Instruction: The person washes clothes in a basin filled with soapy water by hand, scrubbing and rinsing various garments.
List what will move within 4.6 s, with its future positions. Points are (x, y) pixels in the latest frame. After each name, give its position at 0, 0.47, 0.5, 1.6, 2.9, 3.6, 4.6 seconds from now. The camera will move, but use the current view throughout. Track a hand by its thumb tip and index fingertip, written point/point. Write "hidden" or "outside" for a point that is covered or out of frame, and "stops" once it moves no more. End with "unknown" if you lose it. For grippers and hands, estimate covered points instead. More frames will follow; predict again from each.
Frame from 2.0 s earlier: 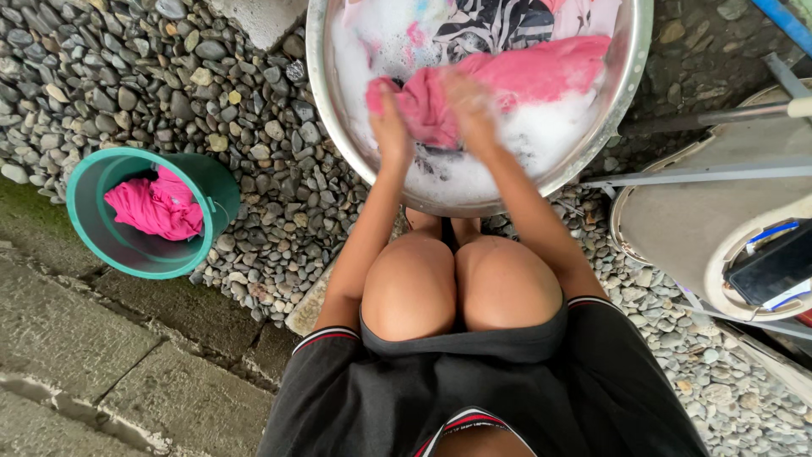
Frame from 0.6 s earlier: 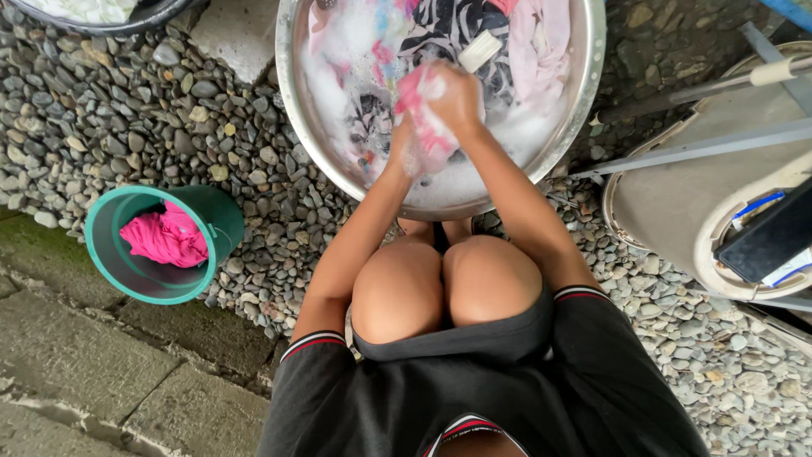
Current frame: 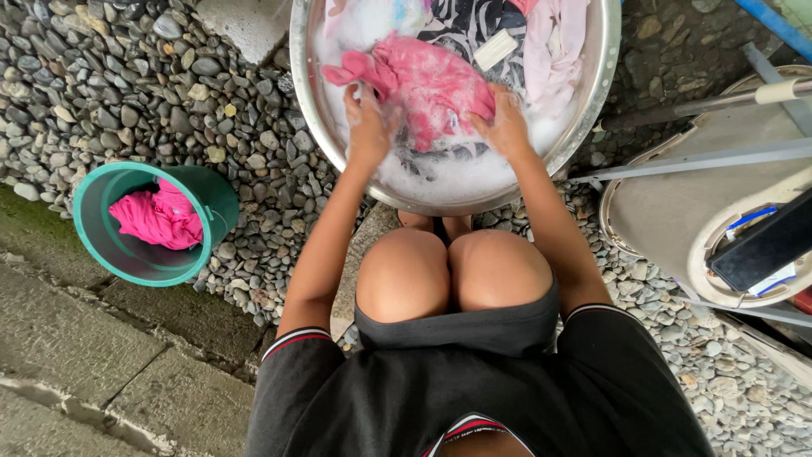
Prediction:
light pink garment: (425, 85) (435, 90) (435, 89) (418, 78) (443, 85) (418, 83) (408, 85)
left hand: (402, 102)/(373, 80) (406, 116)/(413, 114) (399, 113)/(405, 116) (426, 118)/(431, 103) (404, 55)/(378, 50) (444, 54)/(463, 65) (438, 68)/(456, 63)
right hand: (470, 111)/(489, 81) (482, 91)/(485, 78) (485, 91)/(487, 74) (475, 126)/(478, 96) (479, 74)/(485, 54) (453, 36)/(464, 41) (432, 69)/(441, 61)

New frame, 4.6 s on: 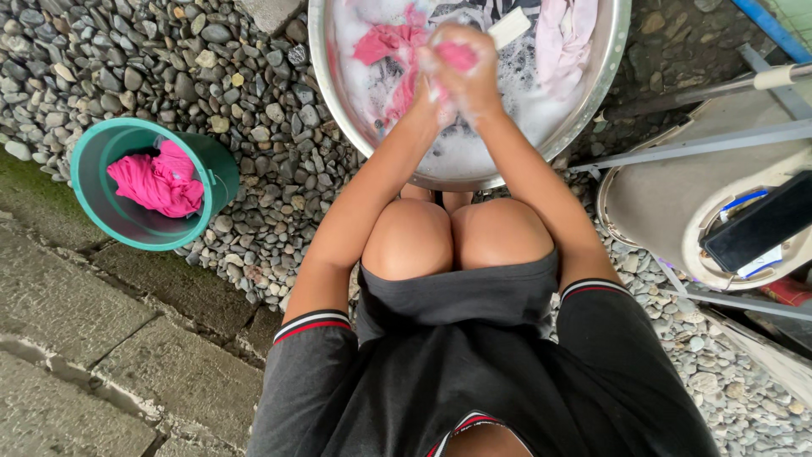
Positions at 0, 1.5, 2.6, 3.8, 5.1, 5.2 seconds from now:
light pink garment: (416, 58) (483, 42) (453, 75) (459, 77) (433, 44) (430, 46)
left hand: (445, 47)/(463, 44) (471, 76)/(462, 58) (454, 46)/(464, 42) (438, 43)/(458, 47) (396, 24)/(412, 35) (383, 24)/(400, 31)
right hand: (443, 38)/(452, 31) (534, 3)/outside (456, 40)/(454, 36) (464, 29)/(459, 23) (433, 90)/(446, 49) (436, 92)/(449, 51)

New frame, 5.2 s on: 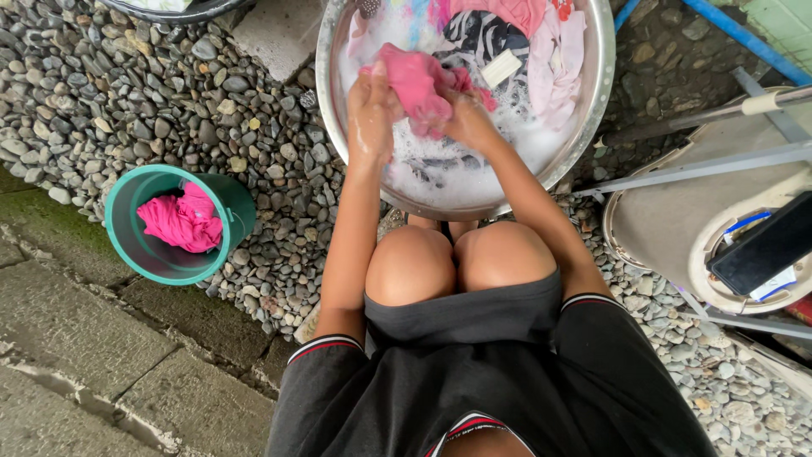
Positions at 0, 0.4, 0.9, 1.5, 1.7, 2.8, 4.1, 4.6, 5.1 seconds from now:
light pink garment: (422, 85) (440, 112) (450, 100) (469, 77) (479, 83) (467, 95) (460, 90) (456, 80) (482, 107)
left hand: (375, 70)/(392, 75) (418, 92)/(429, 90) (432, 82)/(450, 86) (424, 68)/(415, 25) (483, 85)/(469, 59) (460, 58)/(479, 70) (416, 51)/(413, 29) (446, 58)/(462, 57) (468, 66)/(470, 70)
right hand: (432, 126)/(442, 88) (406, 104)/(416, 97) (464, 46)/(472, 52) (492, 48)/(491, 50) unknown

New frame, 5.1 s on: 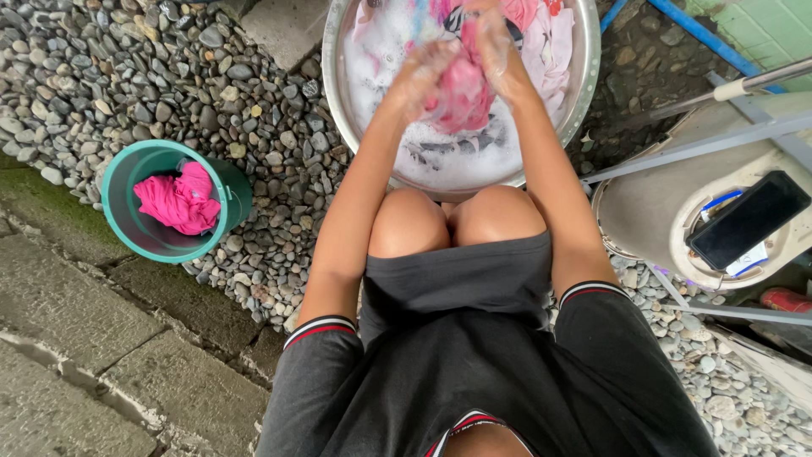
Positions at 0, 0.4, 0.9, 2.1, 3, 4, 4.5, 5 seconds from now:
light pink garment: (461, 86) (456, 81) (464, 64) (456, 81) (455, 101) (459, 104) (444, 81) (462, 104)
left hand: (449, 50)/(451, 56) (444, 52)/(461, 58) (468, 83)/(468, 75) (463, 61)/(466, 66) (457, 74)/(465, 78) (452, 58)/(468, 69) (414, 43)/(423, 45) (470, 74)/(478, 87)
right hand: (486, 18)/(478, 20) (443, 30)/(457, 45) (498, 22)/(484, 16) (475, 53)/(480, 32) (458, 43)/(467, 35) (456, 37)/(464, 65) (451, 48)/(458, 53) (480, 21)/(477, 49)

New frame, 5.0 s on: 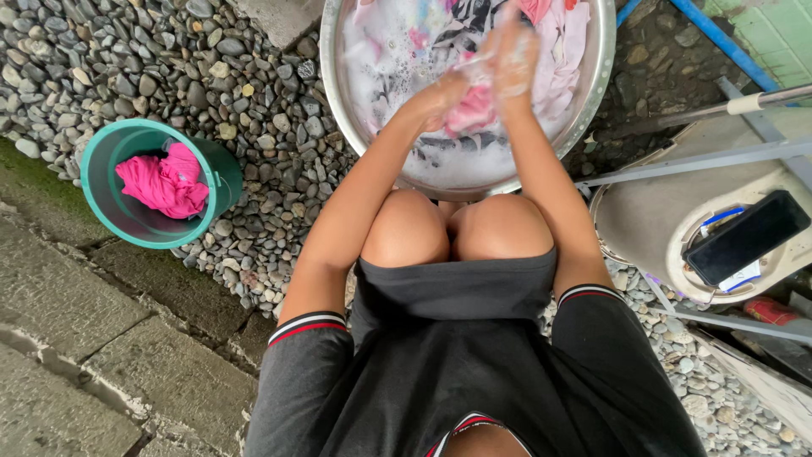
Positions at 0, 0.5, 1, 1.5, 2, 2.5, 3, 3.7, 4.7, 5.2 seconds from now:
light pink garment: (473, 99) (467, 76) (477, 94) (475, 73) (479, 88) (463, 68) (464, 79) (476, 68) (461, 63) (464, 86)
left hand: (484, 68)/(491, 82) (437, 40)/(461, 43) (478, 71)/(490, 88) (440, 37)/(464, 38) (467, 85)/(479, 85) (424, 40)/(438, 20) (474, 64)/(485, 69) (429, 40)/(450, 33) (405, 14)/(416, 40) (456, 55)/(469, 71)
right hand: (498, 11)/(492, 41) (460, 51)/(460, 41) (505, 16)/(498, 25) (472, 35)/(472, 31) (483, 29)/(486, 26) (482, 57)/(481, 43) (478, 38)/(484, 28) (502, 38)/(494, 39) (482, 69)/(479, 56) (452, 84)/(465, 47)

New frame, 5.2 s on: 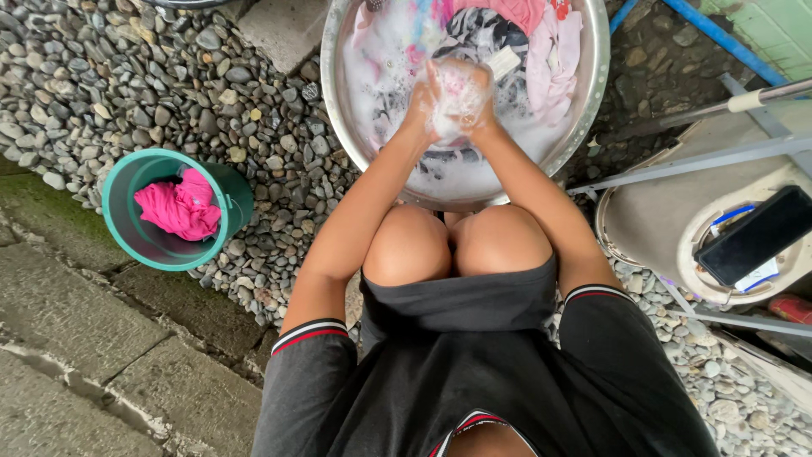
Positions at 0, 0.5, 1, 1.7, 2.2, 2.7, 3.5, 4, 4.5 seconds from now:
light pink garment: (455, 96) (448, 72) (461, 75) (429, 112) (433, 106) (427, 111) (424, 101) (420, 108) (425, 109)
left hand: (447, 66)/(461, 81) (406, 33)/(432, 41) (434, 55)/(451, 58) (418, 135)/(420, 115) (427, 108)/(430, 102) (426, 129)/(425, 118) (454, 137)/(448, 109) (427, 102)/(424, 105) (392, 100)/(394, 101)
right hand: (443, 95)/(454, 59) (467, 87)/(470, 60) (445, 65)/(452, 49) (458, 141)/(459, 116) (466, 134)/(466, 121) (464, 143)/(469, 124) (475, 98)/(471, 90) (451, 119)/(456, 115) (453, 123)/(459, 129)

